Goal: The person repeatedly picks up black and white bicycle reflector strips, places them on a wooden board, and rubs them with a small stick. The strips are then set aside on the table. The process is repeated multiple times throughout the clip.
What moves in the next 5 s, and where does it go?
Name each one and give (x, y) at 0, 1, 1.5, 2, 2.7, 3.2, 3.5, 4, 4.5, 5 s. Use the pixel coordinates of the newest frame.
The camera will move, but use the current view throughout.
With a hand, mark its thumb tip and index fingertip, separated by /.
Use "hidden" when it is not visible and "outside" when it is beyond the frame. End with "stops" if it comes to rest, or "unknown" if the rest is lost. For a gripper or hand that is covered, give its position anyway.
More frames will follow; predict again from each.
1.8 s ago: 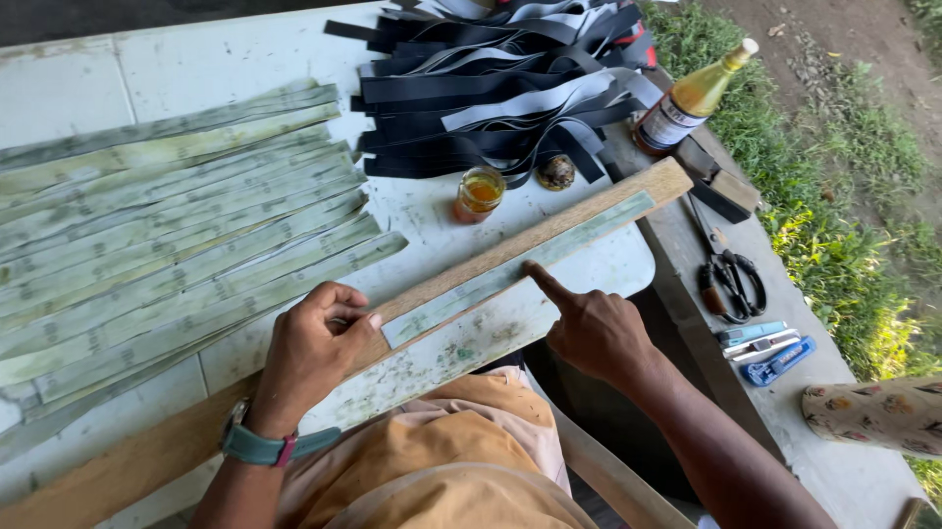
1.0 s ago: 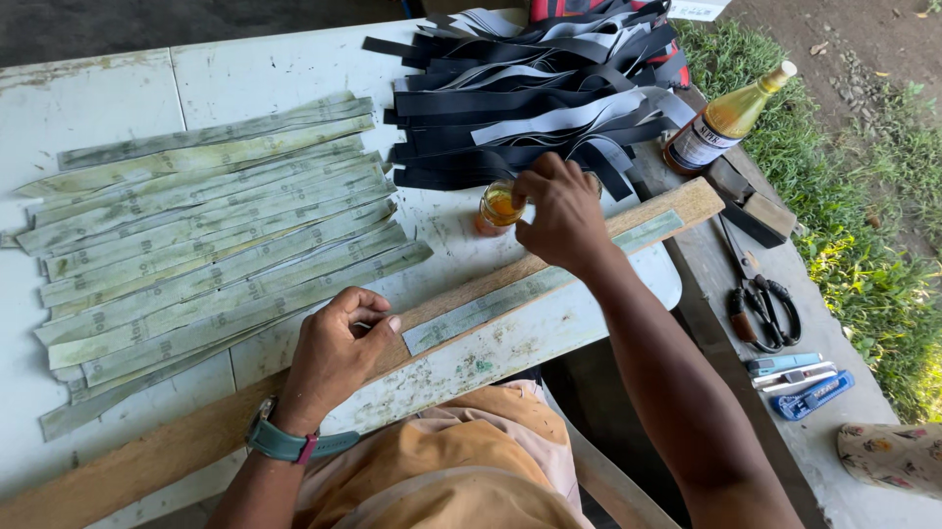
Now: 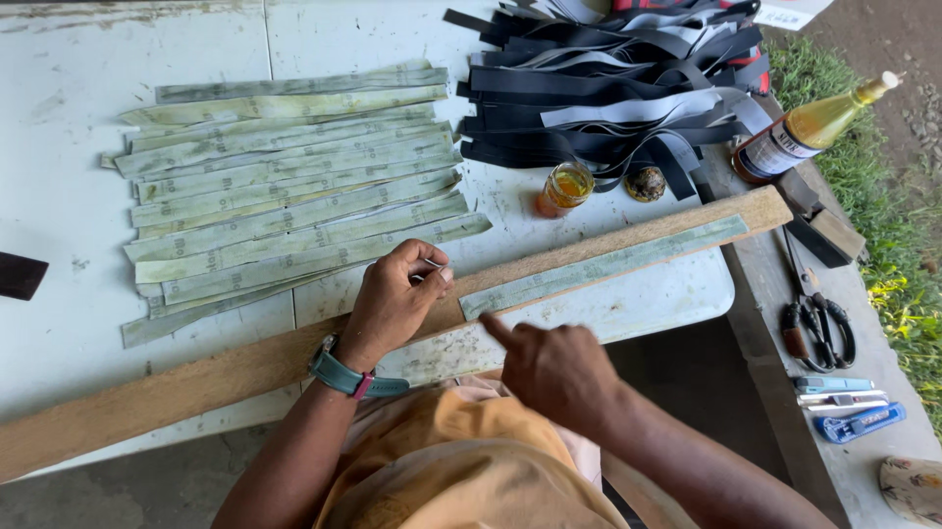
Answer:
pale green glue-coated strip: (603, 266) (603, 266) (603, 266) (615, 262) (612, 257) (654, 271) (652, 264) (550, 222) (398, 180) (272, 144)
left hand: (449, 270)/(444, 262) (446, 265)/(444, 261) (451, 285)/(446, 278) (459, 319)/(449, 296) (462, 324)/(448, 308) (514, 300)/(507, 268) (525, 291)/(515, 256) (479, 204)/(467, 175) (173, 171)/(170, 146) (28, 171)/(2, 152)
right hand: (516, 356)/(482, 302) (524, 321)/(521, 281) (530, 384)/(499, 325) (685, 301)/(679, 236) (678, 288)/(664, 239) (527, 377)/(533, 270) (458, 431)/(462, 237) (585, 263)/(542, 145) (560, 209)/(519, 120) (452, 144)/(416, 70)

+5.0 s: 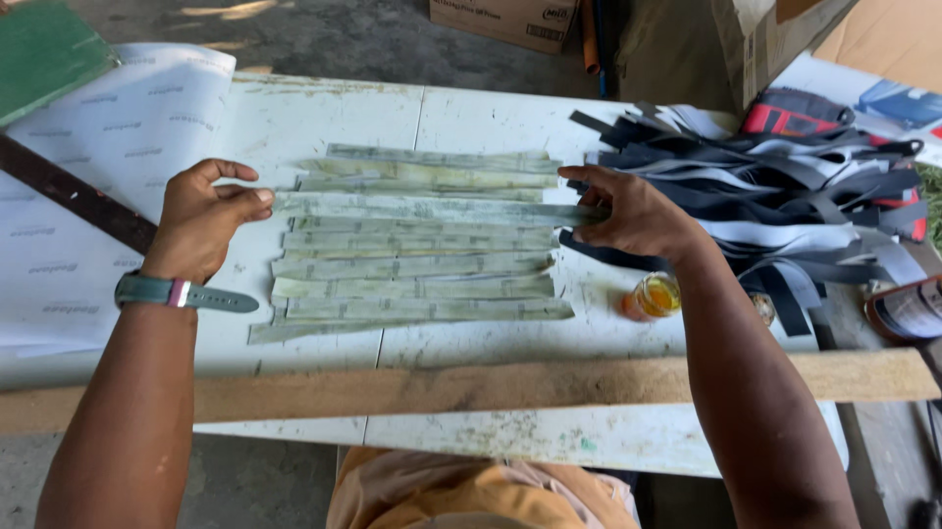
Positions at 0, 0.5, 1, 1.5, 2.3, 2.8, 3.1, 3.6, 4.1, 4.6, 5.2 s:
pale green glue-coated strip: (430, 210) (429, 153) (442, 150) (442, 150) (442, 150) (442, 150) (442, 150) (442, 150) hidden hidden hidden
white strip with black backing: hidden hidden hidden hidden hidden hidden hidden hidden outside (856, 369) (664, 379)
left hand: (267, 195)/(257, 180) (309, 133)/(308, 128) (323, 132)/(323, 122) (496, 302)/(491, 302) (496, 310)/(504, 294) (490, 296)/(503, 285) (484, 293)/(505, 282) (519, 293)/(529, 275) (935, 356)/outside (658, 404)/(666, 370) (532, 374)/(513, 359)
right hand: (577, 239)/(562, 171) (553, 171)/(541, 130) (579, 226)/(580, 176) (561, 295)/(554, 255) (722, 330)/(765, 277) outside outside (830, 314)/(896, 252) outside outside (874, 376)/outside

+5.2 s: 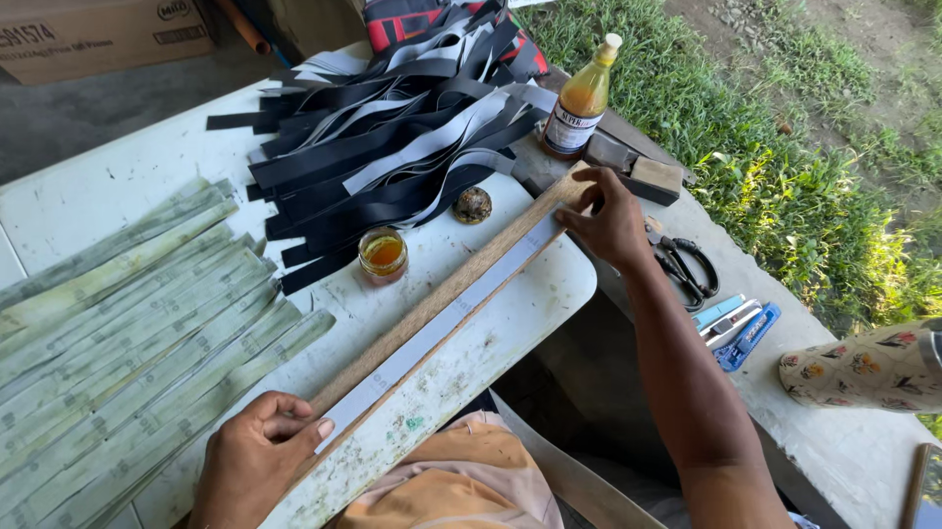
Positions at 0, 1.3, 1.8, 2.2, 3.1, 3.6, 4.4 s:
left hand: (329, 421)/(305, 420) (319, 448)/(311, 426) (324, 444)/(309, 416) (317, 451)/(300, 437) (320, 445)/(298, 429) (315, 436)/(295, 414) (311, 432)/(300, 412)
right hand: (564, 213)/(586, 168) (424, 265)/(378, 264) (447, 275)/(392, 277) (606, 295)/(574, 199) (519, 395)/(474, 309) (468, 431)/(436, 322) (435, 464)/(395, 414)

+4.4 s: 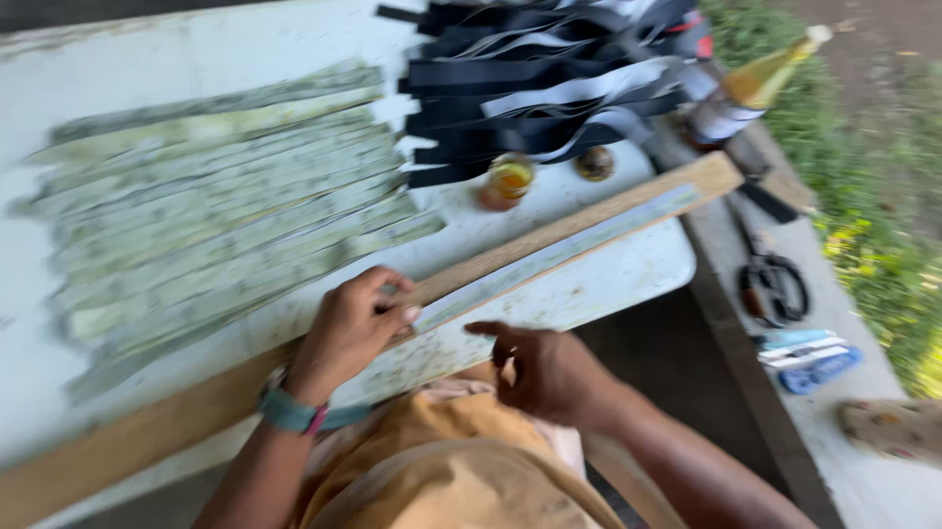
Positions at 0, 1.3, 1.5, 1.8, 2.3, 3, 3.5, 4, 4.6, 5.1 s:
white strip with black backing: (556, 256) (541, 259) (536, 260) (539, 265) (544, 265) (538, 265) (545, 256) (555, 253) (548, 258) (548, 258)
left hand: (414, 311)/(405, 291) (408, 321)/(391, 308) (405, 320)/(390, 310) (403, 330)/(396, 310) (411, 322)/(398, 305) (410, 321)/(389, 302) (407, 318)/(390, 291) (398, 301)/(382, 277) (394, 299)/(384, 283) (397, 320)/(388, 304)
right hand: (512, 377)/(486, 323) (648, 264)/(656, 199) (643, 269)/(650, 203) (584, 200)/(545, 171) (549, 194)/(500, 187) (668, 260)/(658, 204) (544, 356)/(540, 252) (467, 404)/(440, 307) (480, 391)/(450, 299) (498, 384)/(466, 334)

